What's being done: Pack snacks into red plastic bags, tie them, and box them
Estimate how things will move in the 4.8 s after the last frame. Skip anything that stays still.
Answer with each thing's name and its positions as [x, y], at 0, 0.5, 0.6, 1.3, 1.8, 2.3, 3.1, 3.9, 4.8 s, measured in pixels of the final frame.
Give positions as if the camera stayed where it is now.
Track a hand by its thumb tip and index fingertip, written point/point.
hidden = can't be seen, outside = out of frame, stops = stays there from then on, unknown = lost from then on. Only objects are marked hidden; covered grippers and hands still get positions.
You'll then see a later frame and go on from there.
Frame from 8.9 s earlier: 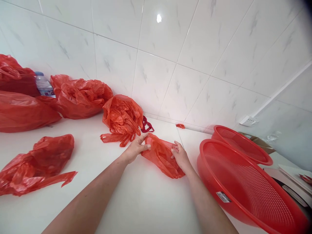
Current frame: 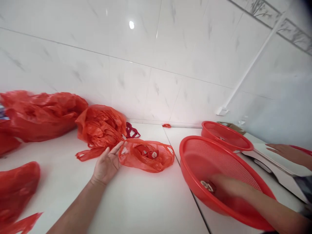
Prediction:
red plastic bag: [146, 156] [147, 156] [147, 156] [141, 159] [144, 155] [147, 158] [148, 146] [147, 149] [147, 144]
handful of small wrapped snacks: hidden hidden hidden [156, 152] [141, 160] [141, 160] hidden hidden hidden
left hand: [111, 147]/[123, 142] [113, 147]/[124, 142] [113, 147]/[124, 142] [112, 148]/[124, 143] [113, 147]/[124, 141] [130, 160]/[125, 145] [117, 116]/[112, 110] [135, 116]/[131, 107] [133, 134]/[132, 134]

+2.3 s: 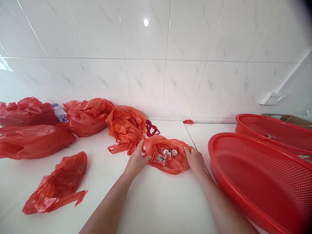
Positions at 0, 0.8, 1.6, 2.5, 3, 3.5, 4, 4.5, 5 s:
red plastic bag: [167, 155] [165, 144] [164, 147] [166, 141] [167, 153] [165, 154] [167, 155] [164, 158] [161, 165]
left hand: [150, 156]/[144, 141] [133, 115]/[129, 109] [149, 113]/[146, 105] [151, 131]/[150, 131] [157, 144]/[158, 145] [151, 139]/[153, 140] [156, 143]/[156, 144] [153, 139]/[156, 139] [164, 147]/[158, 146]
right hand: [186, 149]/[185, 153] [212, 120]/[211, 122] [184, 140]/[179, 136] [187, 141]/[186, 140] [182, 141]/[180, 139] [186, 140]/[184, 144] [186, 139]/[182, 141] [176, 142]/[173, 143] [158, 153]/[156, 147]

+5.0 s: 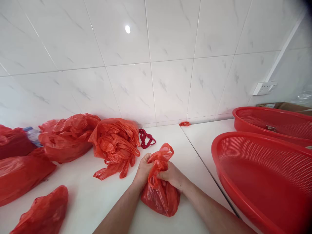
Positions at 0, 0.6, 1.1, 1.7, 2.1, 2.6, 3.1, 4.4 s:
red plastic bag: [161, 190] [169, 190] [166, 187] [167, 185] [170, 185] [166, 176] [163, 170] [44, 218]
left hand: [161, 163]/[155, 162] [161, 166]/[165, 159] [158, 163]/[159, 163] [157, 162]/[160, 162] [161, 169]/[160, 170] [145, 159]/[145, 163] [148, 160]/[139, 150] [53, 218]/[37, 207]
right hand: [154, 175]/[152, 165] [165, 165]/[168, 168] [167, 164]/[165, 160] [169, 167]/[165, 158] [174, 164]/[167, 157] [181, 154]/[178, 153] [179, 159]/[176, 156] [169, 164]/[168, 164]

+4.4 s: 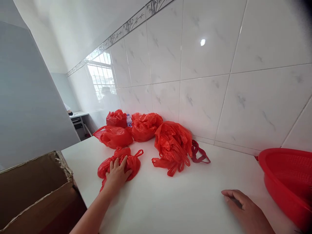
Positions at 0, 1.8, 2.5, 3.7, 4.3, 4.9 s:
red plastic bag: hidden [218, 206] [199, 171] [226, 195] [210, 195] [211, 190]
left hand: [130, 169]/[126, 157] [214, 192]/[215, 192] [189, 166]/[189, 161] [195, 183]/[201, 168] [190, 171]/[189, 180] [187, 168]/[186, 161]

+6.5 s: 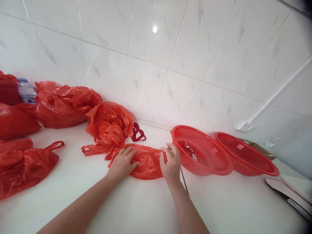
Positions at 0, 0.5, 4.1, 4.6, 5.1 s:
red plastic bag: [144, 162] [146, 161] hidden hidden [139, 158]
red plastic colander basket: [201, 151] [202, 155] [227, 194] stops
handful of small wrapped snacks: [195, 157] [195, 157] hidden hidden [156, 162]
left hand: [136, 162]/[136, 151] [142, 166]/[147, 158] unknown
right hand: [165, 153]/[162, 148] [193, 175]/[189, 168] unknown

